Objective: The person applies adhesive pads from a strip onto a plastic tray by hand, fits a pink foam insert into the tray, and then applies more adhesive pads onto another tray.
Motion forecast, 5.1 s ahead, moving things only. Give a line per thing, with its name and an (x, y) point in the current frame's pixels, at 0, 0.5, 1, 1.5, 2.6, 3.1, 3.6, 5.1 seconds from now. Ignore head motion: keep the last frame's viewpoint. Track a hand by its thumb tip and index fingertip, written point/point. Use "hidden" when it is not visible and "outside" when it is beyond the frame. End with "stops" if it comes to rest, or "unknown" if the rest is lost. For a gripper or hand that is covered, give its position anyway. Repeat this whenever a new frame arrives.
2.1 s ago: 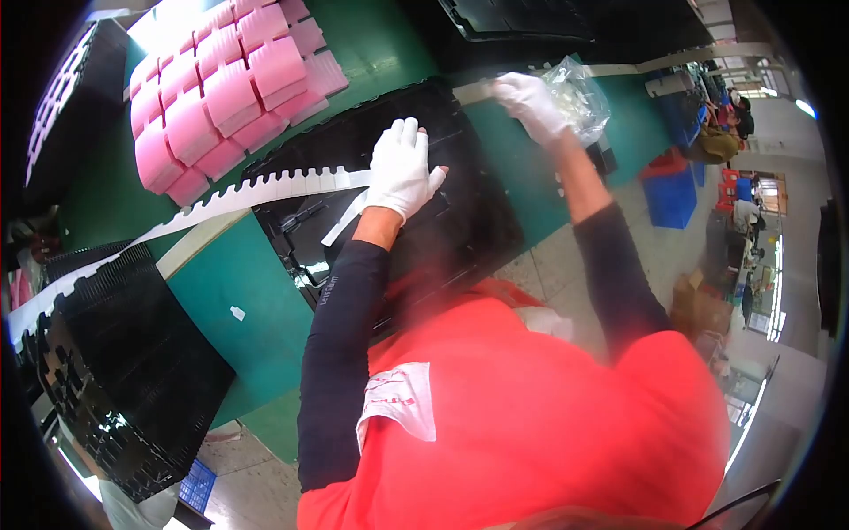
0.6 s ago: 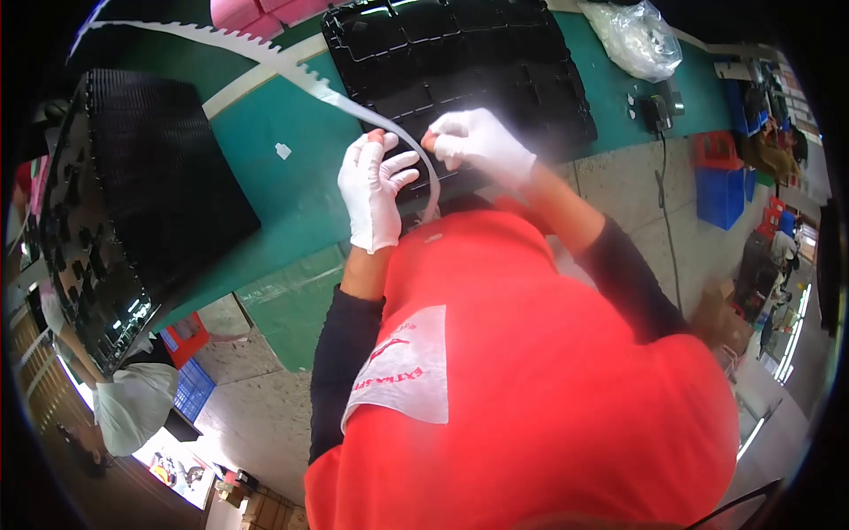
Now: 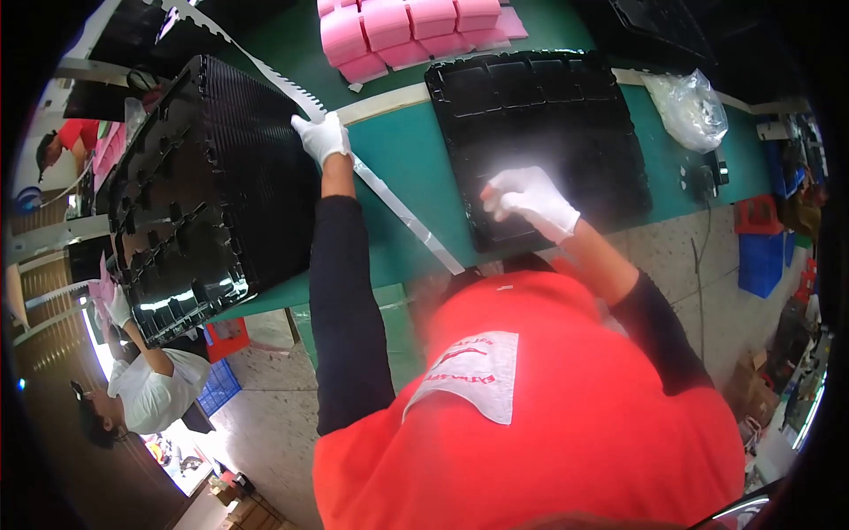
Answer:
long white notched adhesive pad strip: (295, 93) (340, 80) (368, 146) (407, 158) (437, 160) (437, 159) (423, 166) (451, 163)
left hand: (329, 118)/(306, 115) (393, 130)/(390, 131) (434, 211)/(435, 207) (446, 210)/(449, 213) (505, 241)/(504, 220) (508, 243)/(501, 220) (502, 248)/(496, 223) (506, 246)/(505, 224)
right hand: (501, 203)/(487, 197) (496, 176)/(487, 168) (459, 206)/(456, 202) (474, 219)/(474, 216) (517, 215)/(511, 208) (515, 213)/(512, 207) (513, 213)/(512, 209) (516, 215)/(519, 212)

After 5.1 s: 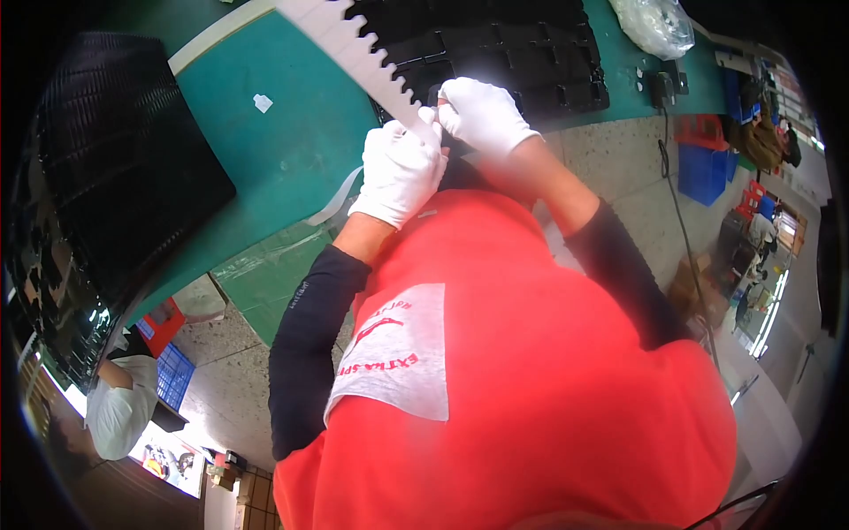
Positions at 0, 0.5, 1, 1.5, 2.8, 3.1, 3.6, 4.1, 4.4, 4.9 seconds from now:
long white notched adhesive pad strip: (352, 56) (354, 47) (322, 52) (289, 71) (303, 23) (341, 41) (374, 8) (254, 77) (229, 31) (229, 31)
small white adhesive pad tab: hidden hidden (429, 115) (446, 104) hidden hidden hidden hidden hidden hidden
small white adhesive pad tab: hidden hidden hidden hidden hidden hidden (529, 99) (587, 91) (579, 89) (584, 85)
left hand: (434, 151)/(431, 123) (441, 149)/(433, 114) (435, 162)/(432, 130) (426, 164)/(425, 145) (504, 186)/(488, 171) (473, 113)/(469, 112) (501, 91)/(501, 100) (334, 123)/(312, 120) (546, 119)/(556, 97) (585, 123)/(586, 93)
right hand: (444, 110)/(448, 107) (443, 110)/(447, 106) (438, 117)/(446, 113) (457, 105)/(455, 108) (467, 129)/(468, 135) (509, 123)/(502, 126) (544, 110)/(547, 102) (598, 92)/(590, 88) (588, 86)/(583, 86) (591, 85)/(582, 82)

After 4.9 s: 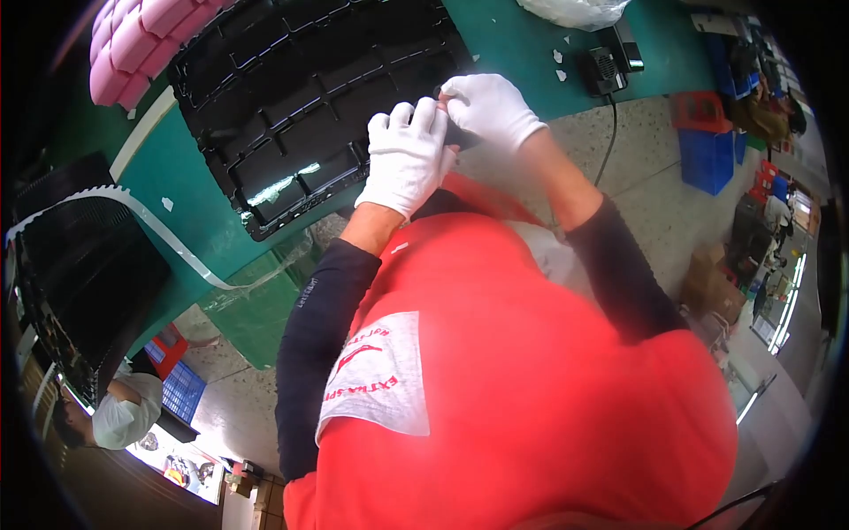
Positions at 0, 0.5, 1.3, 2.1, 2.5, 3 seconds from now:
small white adhesive pad tab: (442, 103) (438, 104) hidden hidden (460, 91) hidden
left hand: (450, 151)/(440, 115) (443, 149)/(432, 113) (438, 160)/(431, 120) (420, 157)/(418, 125) (413, 160)/(414, 127) (428, 135)/(424, 99)
right hand: (450, 100)/(446, 98) (448, 98)/(447, 95) (442, 108)/(446, 104) (438, 109)/(443, 103) (463, 85)/(468, 92) outside

